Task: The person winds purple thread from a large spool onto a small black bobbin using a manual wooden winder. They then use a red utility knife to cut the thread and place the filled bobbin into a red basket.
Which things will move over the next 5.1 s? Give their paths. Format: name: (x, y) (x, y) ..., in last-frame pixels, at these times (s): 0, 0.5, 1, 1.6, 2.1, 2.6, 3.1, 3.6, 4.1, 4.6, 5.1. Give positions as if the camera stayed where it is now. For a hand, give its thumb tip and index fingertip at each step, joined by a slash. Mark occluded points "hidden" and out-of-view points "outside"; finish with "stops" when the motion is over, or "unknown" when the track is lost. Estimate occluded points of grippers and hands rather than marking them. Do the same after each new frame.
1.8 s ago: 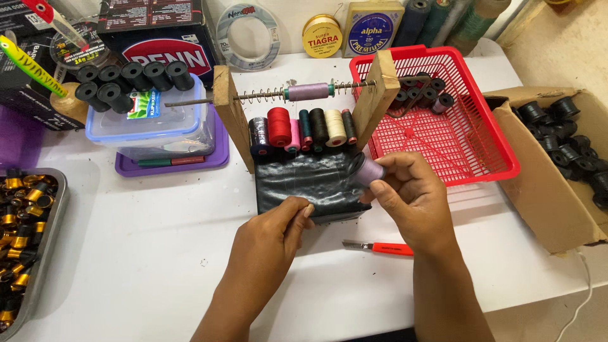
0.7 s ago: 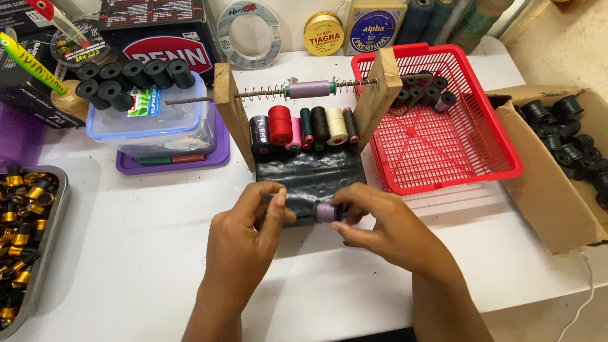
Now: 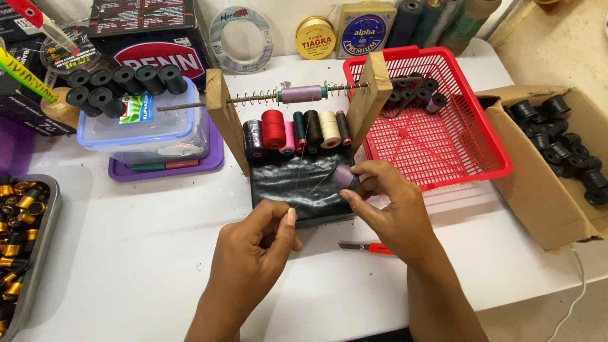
small black bobbin with purple thread: (344, 176) (360, 172) (354, 222) (331, 198) (350, 173) (368, 162) (373, 164) (365, 194) (318, 251) (327, 199) (339, 184)
left hand: (293, 220)/(291, 229) (300, 213)/(298, 215) (291, 208)/(295, 204) (282, 214)/(284, 214) (292, 224)/(294, 229) (303, 217)/(303, 219) (303, 214)/(304, 214) (299, 210)/(303, 205) (279, 200)/(270, 177) (285, 215)/(284, 217) (285, 218)/(285, 223)
right hand: (345, 195)/(354, 172) (365, 189)/(373, 168) (378, 232)/(362, 209) (336, 216)/(338, 196) (352, 192)/(361, 171) (374, 177)/(385, 159) (376, 180)/(387, 157) (387, 203)/(371, 183) (331, 263)/(323, 243) (333, 219)/(335, 193) (342, 204)/(348, 180)

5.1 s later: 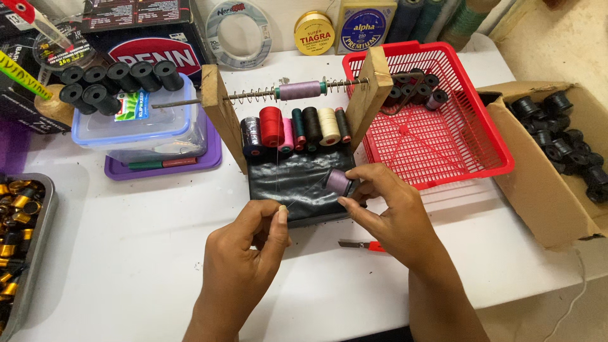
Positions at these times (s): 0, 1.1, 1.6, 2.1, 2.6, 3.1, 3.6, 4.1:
small black bobbin with purple thread: (338, 182) (360, 176) (354, 224) (321, 236) (338, 188) (353, 172) (363, 171) (368, 178)
left hand: (283, 217)/(284, 222) (298, 213)/(298, 212) (290, 211)/(297, 194) (277, 206)/(273, 195) (285, 221)/(285, 224) (291, 218)/(293, 221) (289, 211)/(289, 207) (289, 209)/(294, 197)
right hand: (342, 202)/(348, 178) (373, 188)/(372, 169) (376, 232)/(358, 213) (330, 254)/(327, 232) (339, 208)/(344, 185) (352, 193)/(367, 169) (372, 187)/(379, 168) (384, 189)/(379, 171)

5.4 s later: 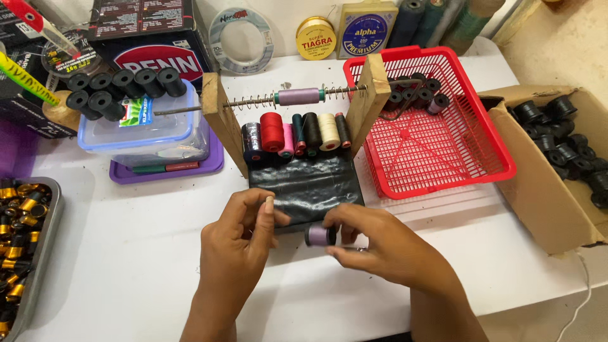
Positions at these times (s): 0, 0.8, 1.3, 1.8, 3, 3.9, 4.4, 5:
small black bobbin with purple thread: (320, 236) (337, 180) (344, 169) (354, 168) (352, 213) (325, 205) (347, 180) (366, 178)
left hand: (269, 208)/(272, 202) (284, 214)/(286, 220) (285, 210)/(291, 213) (290, 211)/(290, 208) (285, 207)/(292, 193) (273, 222)/(277, 225) (282, 224)/(286, 226) (295, 218)/(296, 212)
right hand: (331, 253)/(328, 235) (339, 198)/(345, 179) (347, 188)/(359, 168) (360, 182)/(369, 166) (375, 218)/(355, 201) (330, 225)/(332, 202) (348, 200)/(360, 179) (380, 191)/(380, 174)

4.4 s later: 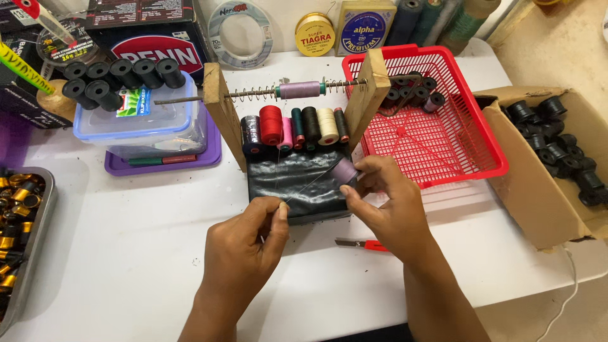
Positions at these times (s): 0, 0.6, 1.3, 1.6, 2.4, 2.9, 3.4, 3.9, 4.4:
small black bobbin with purple thread: (345, 172) (364, 170) (363, 197) (340, 273) (337, 185) (360, 172) (373, 177) (342, 265) (325, 212)
left hand: (280, 213)/(284, 216) (293, 207)/(294, 202) (292, 203)/(296, 194) (273, 198)/(281, 185) (281, 229)/(280, 237) (289, 220)/(287, 221) (289, 214)/(292, 203) (276, 208)/(283, 182) (271, 217)/(275, 218)
right hand: (345, 191)/(357, 171) (377, 182)/(377, 166) (387, 207)/(370, 190) (361, 279)/(344, 254) (339, 205)/(346, 183) (362, 192)/(377, 171) (389, 193)/(388, 172) (363, 268)/(345, 246) (333, 232)/(331, 211)

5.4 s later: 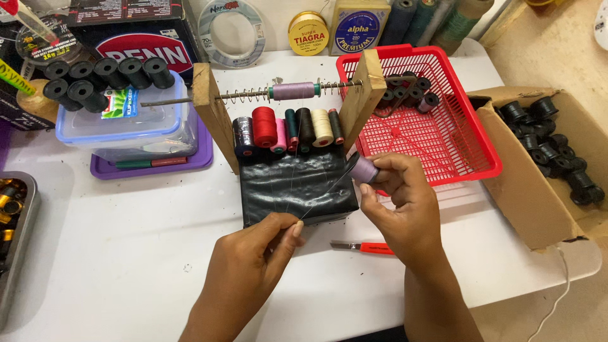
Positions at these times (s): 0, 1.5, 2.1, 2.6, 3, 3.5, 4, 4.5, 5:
small black bobbin with purple thread: (363, 169) (318, 210) (330, 227) (344, 238) (335, 232) (321, 207) (319, 216) (320, 215) (324, 225)
left hand: (297, 232)/(298, 233) (314, 225)/(311, 200) (327, 244)/(319, 221) (319, 251)/(319, 257) (287, 214)/(300, 235) (289, 227)/(311, 188) (290, 208)/(309, 192) (301, 209)/(313, 212) (302, 216)/(305, 195)
right hand: (362, 188)/(375, 165) (325, 233)/(324, 202) (331, 239)/(315, 223) (350, 231)/(334, 225) (341, 237)/(328, 215) (333, 228)/(328, 201) (332, 232)/(327, 203) (339, 228)/(332, 196) (337, 240)/(329, 211)

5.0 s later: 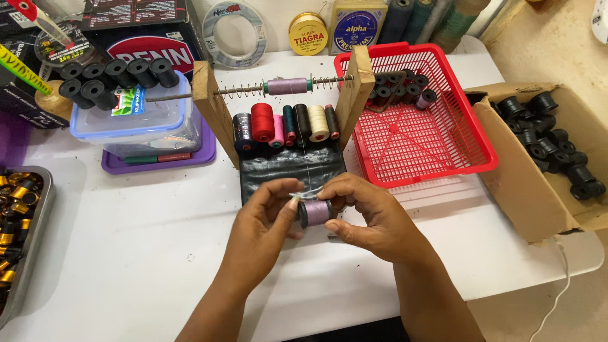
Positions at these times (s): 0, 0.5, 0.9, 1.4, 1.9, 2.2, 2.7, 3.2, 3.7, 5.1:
small black bobbin with purple thread: (315, 212) (309, 205) (308, 208) (310, 212) (308, 216) (310, 218) (309, 214) (317, 219) (309, 206) (298, 285)
red utility knife: (338, 238) (338, 238) (338, 238) (338, 238) (338, 238) (338, 238) (338, 238) (338, 238) (338, 238) (338, 270)
left hand: (295, 204)/(299, 185) (306, 220)/(300, 193) (304, 221)/(297, 194) (305, 225)/(300, 200) (304, 229)/(299, 202) (305, 230)/(300, 204) (305, 225)/(301, 203) (314, 235)/(308, 207) (306, 224)/(299, 196) (298, 304)/(281, 270)
right hand: (327, 225)/(320, 199) (321, 220)/(316, 195) (320, 182)/(294, 185) (279, 159)/(320, 166) (292, 129)/(328, 149) (292, 128)/(323, 150) (347, 137)/(357, 97) (354, 180)/(334, 173) (337, 210)/(336, 194) (355, 270)/(349, 264)

